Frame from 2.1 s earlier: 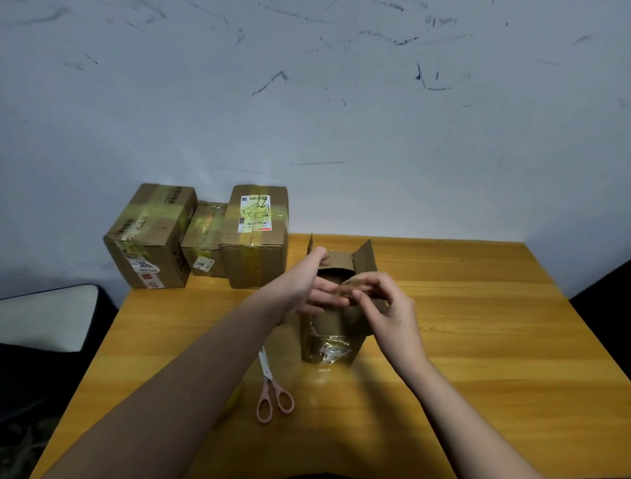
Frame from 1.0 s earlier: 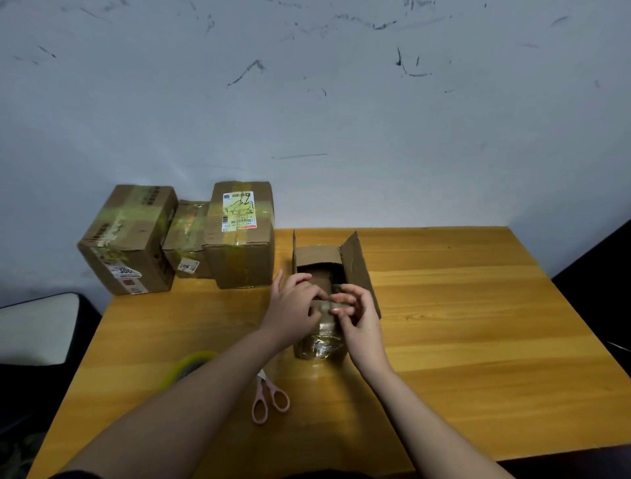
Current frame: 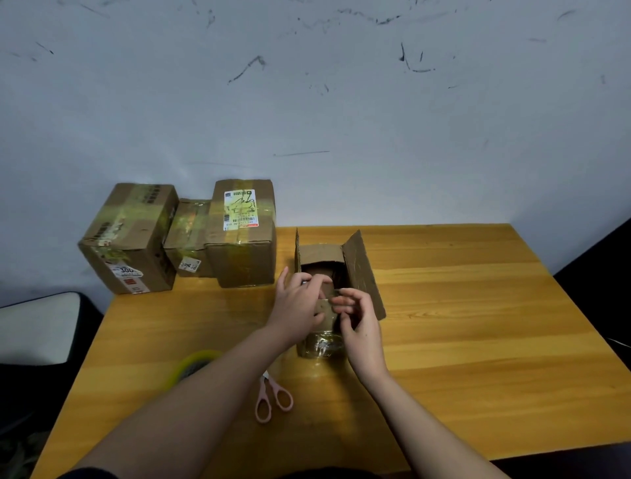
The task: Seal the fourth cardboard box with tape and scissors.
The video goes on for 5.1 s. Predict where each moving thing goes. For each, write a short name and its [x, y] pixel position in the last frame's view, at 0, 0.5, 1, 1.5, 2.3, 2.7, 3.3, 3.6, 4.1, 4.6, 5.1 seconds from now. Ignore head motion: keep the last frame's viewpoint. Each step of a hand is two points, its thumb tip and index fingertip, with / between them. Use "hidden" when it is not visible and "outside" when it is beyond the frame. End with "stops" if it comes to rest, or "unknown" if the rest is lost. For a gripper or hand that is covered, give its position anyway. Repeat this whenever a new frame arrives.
left hand: [328, 307]/[332, 276] [329, 308]/[333, 275] [329, 308]/[332, 271] [329, 310]/[332, 272] [328, 309]/[330, 271] [329, 307]/[329, 271] [335, 295]/[327, 273] [334, 288]/[326, 277] [334, 297]/[326, 274] [334, 313]/[327, 269] [335, 319]/[325, 260]
right hand: [345, 314]/[342, 291] [341, 313]/[339, 296] [339, 317]/[337, 293] [339, 313]/[336, 292] [340, 310]/[343, 286] [340, 308]/[343, 285] [337, 308]/[343, 285] [338, 309]/[342, 281] [344, 298]/[351, 272] [335, 324]/[343, 270] [338, 311]/[353, 264]

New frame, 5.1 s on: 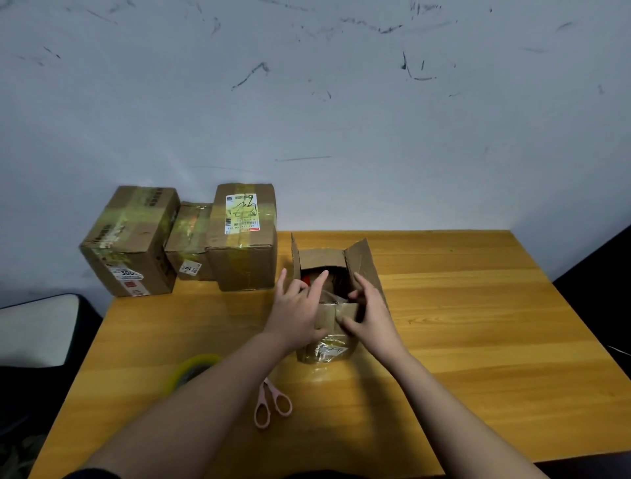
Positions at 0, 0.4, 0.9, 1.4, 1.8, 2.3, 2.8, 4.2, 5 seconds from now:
small cardboard box with top flaps: [329, 303] [330, 303] [331, 304] [330, 304] [329, 305] [329, 304] [328, 304] [336, 305] [346, 308]
left hand: [335, 324]/[326, 265] [331, 320]/[323, 272] [328, 331]/[329, 306] [326, 332]/[329, 314] [334, 316]/[330, 306] [334, 318]/[324, 314] [327, 325]/[318, 319] [338, 326]/[330, 314] [329, 334]/[323, 321]
right hand: [338, 316]/[354, 269] [336, 299]/[350, 280] [343, 298]/[349, 284] [343, 293]/[345, 292] [336, 317]/[331, 304] [337, 325]/[349, 328] [336, 323]/[344, 323] [343, 324]/[343, 307] [351, 321]/[360, 317]

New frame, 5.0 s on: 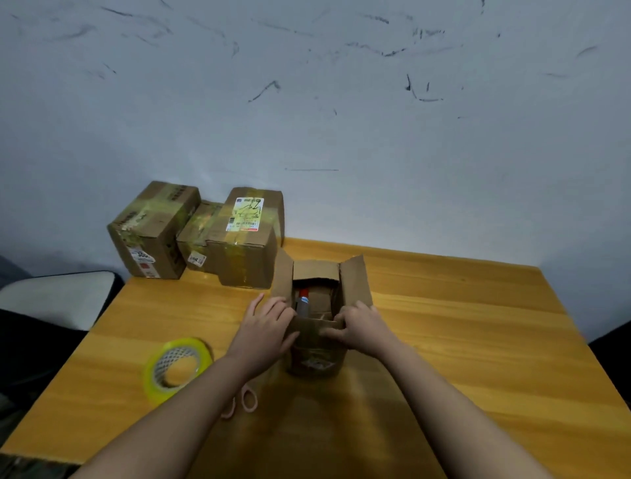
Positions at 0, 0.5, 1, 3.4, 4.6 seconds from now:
small cardboard box with top flaps: [318, 314] [317, 314] [318, 309] [316, 312] [306, 314]
left hand: [297, 336]/[293, 323] [294, 348]/[296, 315] [298, 343]/[289, 332] [312, 318]/[312, 288] [185, 382]/[184, 370]
right hand: [319, 327]/[333, 326] [323, 329]/[332, 298] [306, 303]/[313, 285] [319, 304]/[328, 285] [200, 372]/[221, 341]

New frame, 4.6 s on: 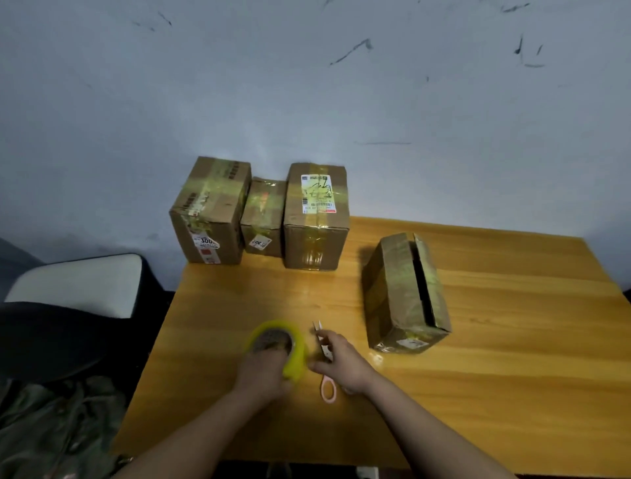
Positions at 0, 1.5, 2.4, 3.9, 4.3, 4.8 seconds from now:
yellow packing tape roll: [276, 351] [400, 309] [373, 294] [393, 247] [406, 243] [415, 237]
left hand: [292, 372]/[285, 360] [411, 305]/[391, 301] [390, 304]/[374, 303] [405, 247]/[377, 247] [411, 240]/[388, 240] [421, 241]/[394, 239]
right hand: [308, 362]/[315, 329] [403, 285]/[400, 279] [394, 274]/[397, 272] [417, 242]/[420, 241] [425, 249]/[428, 236] [439, 244]/[444, 230]

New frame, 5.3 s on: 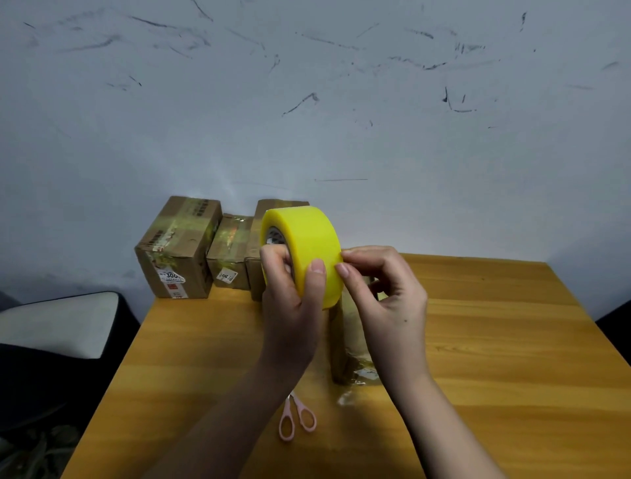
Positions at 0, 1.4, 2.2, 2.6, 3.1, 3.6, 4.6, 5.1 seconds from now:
yellow packing tape roll: [302, 257] [308, 261] [308, 267] [323, 286] [319, 297] [339, 304] [318, 317] [314, 322]
left hand: [318, 259]/[303, 261] [324, 256]/[311, 258] [321, 245]/[309, 260] [324, 265]/[321, 269] [346, 301]/[320, 277] [361, 306]/[340, 300] [334, 290]/[319, 290] [329, 301]/[333, 310]
right hand: [342, 264]/[343, 258] [341, 261]/[344, 248] [341, 257]/[346, 253] [345, 264]/[354, 249] [342, 271]/[334, 265] [363, 267]/[362, 262] [347, 254]/[347, 249] [350, 249]/[348, 251]

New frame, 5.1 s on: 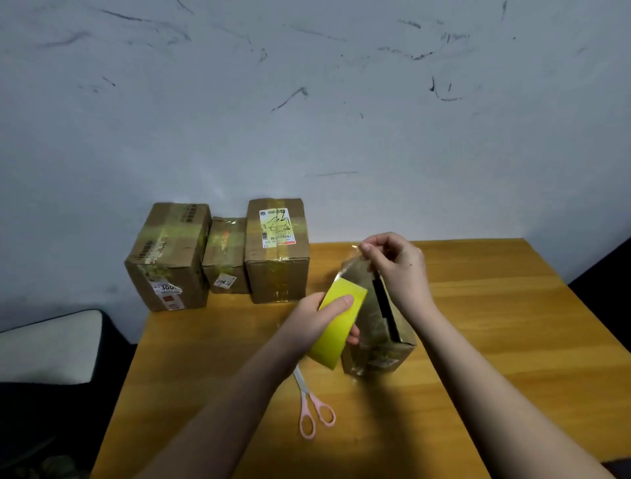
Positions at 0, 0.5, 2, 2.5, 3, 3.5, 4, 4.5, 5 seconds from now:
small cardboard box with top flaps: [376, 318] [376, 318] [376, 318] [376, 318] [376, 318] [397, 277] [405, 266] [401, 276] [402, 279]
yellow packing tape roll: [336, 322] [399, 315] [402, 312] [396, 318] [396, 306] [393, 304] [392, 305] [403, 293] [398, 322]
left hand: [350, 299]/[353, 308] [416, 312]/[403, 307] [398, 277]/[405, 293] [394, 286]/[400, 298] [391, 272]/[411, 292] [388, 268]/[404, 289] [386, 269]/[403, 289] [414, 274]/[396, 281] [393, 285]/[401, 300]
right hand: [363, 246]/[362, 248] [409, 236]/[412, 234] [377, 246]/[377, 244] [370, 254]/[372, 253] [360, 251]/[362, 250] [356, 262]/[354, 264] [364, 252]/[357, 259] [358, 261]/[353, 268] [358, 262]/[355, 270]

